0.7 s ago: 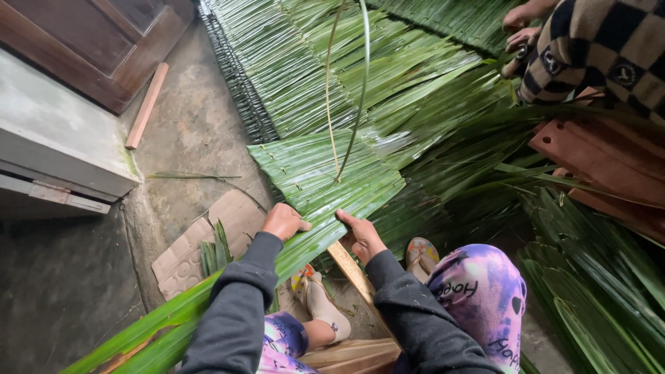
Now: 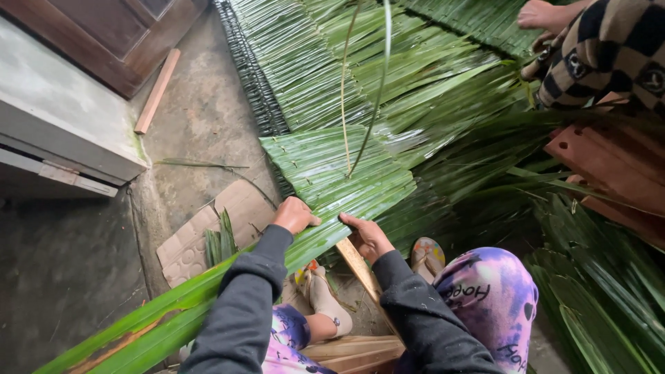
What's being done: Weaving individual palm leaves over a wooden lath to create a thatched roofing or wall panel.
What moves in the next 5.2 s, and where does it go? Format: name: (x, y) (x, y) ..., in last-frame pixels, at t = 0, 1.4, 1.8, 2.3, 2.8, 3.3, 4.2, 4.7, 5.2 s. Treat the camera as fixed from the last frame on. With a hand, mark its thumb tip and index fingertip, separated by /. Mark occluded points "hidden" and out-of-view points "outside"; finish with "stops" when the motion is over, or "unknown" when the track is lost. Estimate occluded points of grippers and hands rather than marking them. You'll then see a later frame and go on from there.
long green palm leaf: (286, 258) (274, 259) (321, 231) (333, 227) (341, 219) (356, 213) (364, 208) (367, 212) (364, 214)
palm thatch panel on wooden lath: (327, 171) (330, 173) (336, 171) (336, 172) (333, 169) (333, 157) (331, 160) (335, 162) (335, 165)
left hand: (319, 223)/(311, 216) (319, 227)/(297, 214) (323, 227)/(299, 225) (341, 222)/(309, 236) (333, 210)/(319, 216) (338, 203)/(327, 204) (336, 204)/(330, 206) (336, 210)/(324, 210) (333, 212)/(321, 212)
right hand: (341, 214)/(345, 219) (339, 218)/(346, 219) (340, 214)/(350, 220) (341, 214)/(351, 219) (344, 212)/(352, 218) (365, 207)/(374, 224) (365, 199)/(368, 202) (383, 183)/(385, 197) (387, 182)/(388, 194)

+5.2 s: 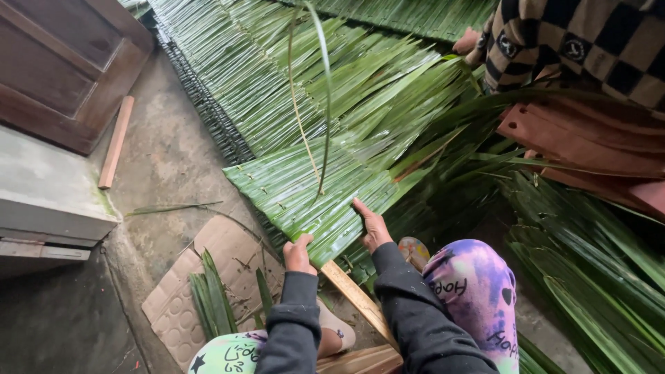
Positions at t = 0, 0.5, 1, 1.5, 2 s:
long green palm leaf: (339, 229) (343, 228) (355, 224) (357, 220) (360, 218)
palm thatch panel on wooden lath: (301, 187) (303, 188) (296, 184) (293, 178) (291, 173)
left hand: (309, 233)/(298, 235) (311, 231)/(294, 236) (299, 235)/(308, 237) (290, 219)/(293, 234) (285, 216)/(294, 235)
right hand: (354, 194)/(358, 204) (354, 199)/(363, 207) (363, 204)/(381, 213) (365, 199)/(384, 209) (371, 199)/(386, 207)

